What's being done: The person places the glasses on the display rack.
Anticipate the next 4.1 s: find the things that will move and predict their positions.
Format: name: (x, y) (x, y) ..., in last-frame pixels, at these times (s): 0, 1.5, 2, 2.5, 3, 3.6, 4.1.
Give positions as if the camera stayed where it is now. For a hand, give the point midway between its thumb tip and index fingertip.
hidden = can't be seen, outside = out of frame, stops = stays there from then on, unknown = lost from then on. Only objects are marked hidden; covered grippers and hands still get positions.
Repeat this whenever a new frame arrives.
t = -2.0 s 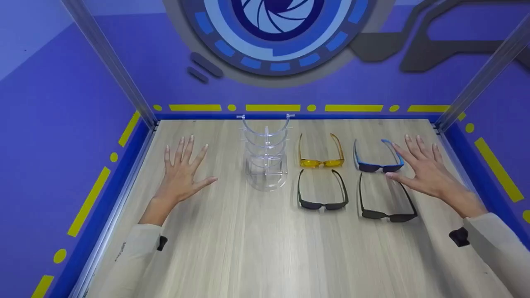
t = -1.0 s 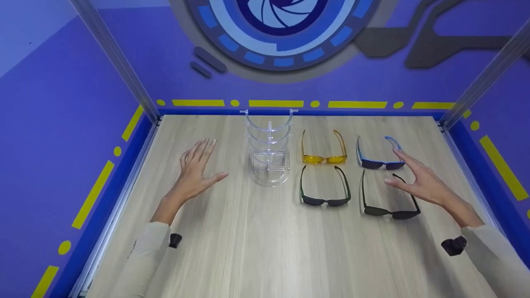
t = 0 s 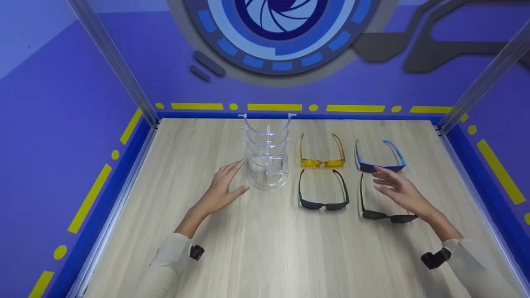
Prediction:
dark sunglasses with green-trimmed arms: (323, 204) (323, 204) (323, 204) (324, 205) (319, 207) (311, 209) (309, 212)
left hand: (250, 176) (290, 189) (303, 190) (304, 191) (300, 193) (289, 192) (285, 196)
right hand: (378, 180) (353, 190) (349, 190) (348, 192) (345, 196) (340, 201) (336, 204)

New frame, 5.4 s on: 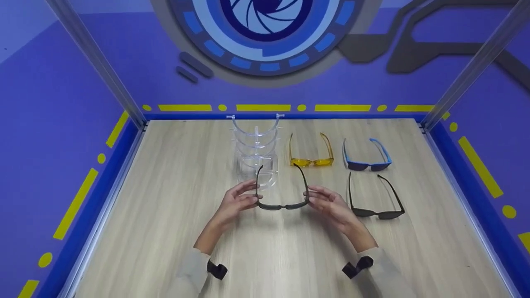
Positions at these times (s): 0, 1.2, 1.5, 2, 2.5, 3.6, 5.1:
dark sunglasses with green-trimmed arms: (283, 206) (266, 195) (263, 188) (261, 177) (260, 171) stops
left hand: (260, 193) (243, 185) (240, 179) (240, 170) (238, 163) (236, 163) (235, 183)
right hand: (311, 196) (294, 185) (290, 179) (288, 169) (286, 164) (282, 167) (306, 177)

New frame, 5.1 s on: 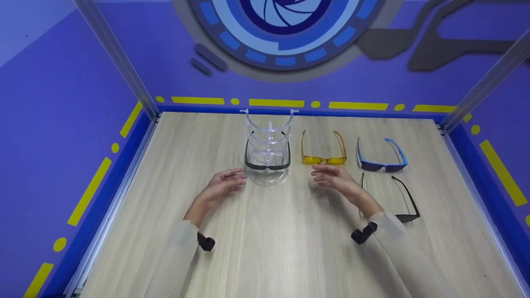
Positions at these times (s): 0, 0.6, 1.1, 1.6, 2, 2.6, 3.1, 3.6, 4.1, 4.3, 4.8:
black sunglasses: (392, 216) (392, 216) (392, 216) (392, 216) (392, 216) (391, 216) (388, 218) (383, 218) (373, 218) (367, 217) (351, 217)
left hand: (245, 178) (269, 187) (302, 198) (331, 200) (352, 201) (367, 199) (366, 199) (361, 198) (349, 197) (344, 197) (328, 197)
right hand: (318, 175) (360, 178) (399, 183) (423, 190) (431, 200) (418, 206) (417, 208) (413, 207) (404, 209) (398, 209) (382, 207)

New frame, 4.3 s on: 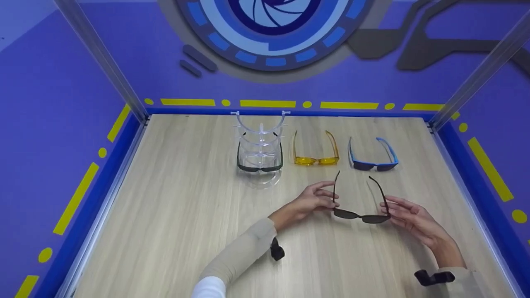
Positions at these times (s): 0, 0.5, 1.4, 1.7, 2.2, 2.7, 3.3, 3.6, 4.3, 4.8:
black sunglasses: (360, 217) (345, 217) (311, 218) (304, 217) (295, 217) (293, 211) (288, 206) (285, 203) (278, 200) (274, 197)
left hand: (337, 197) (321, 198) (289, 200) (282, 200) (274, 200) (269, 193) (264, 188) (259, 186) (254, 184) (248, 183)
right hand: (391, 207) (374, 206) (339, 207) (333, 206) (324, 207) (324, 202) (319, 195) (315, 192) (308, 188) (305, 185)

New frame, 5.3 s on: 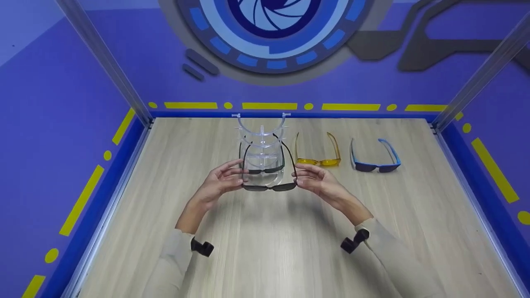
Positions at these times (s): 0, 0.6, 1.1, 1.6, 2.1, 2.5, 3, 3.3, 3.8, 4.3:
black sunglasses: (270, 188) (266, 173) (264, 164) stops
left hand: (246, 173) (243, 163) (241, 156) (240, 154) (240, 154) (233, 157) (239, 164) (239, 163) (236, 175) (267, 191)
right hand: (300, 177) (296, 164) (294, 156) (291, 156) (290, 157) (294, 161) (291, 168) (291, 168) (305, 172) (332, 173)

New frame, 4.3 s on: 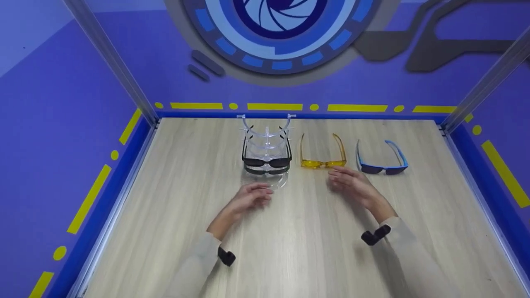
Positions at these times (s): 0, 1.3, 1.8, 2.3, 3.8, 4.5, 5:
yellow glasses: (323, 164) (324, 164) (324, 170) (325, 183) (328, 193) (338, 192) (341, 190)
left hand: (271, 192) (310, 172) (309, 176) (307, 189) (306, 185) (314, 183) (313, 179)
right hand: (337, 175) (350, 170) (350, 174) (354, 187) (355, 185) (366, 183) (371, 181)

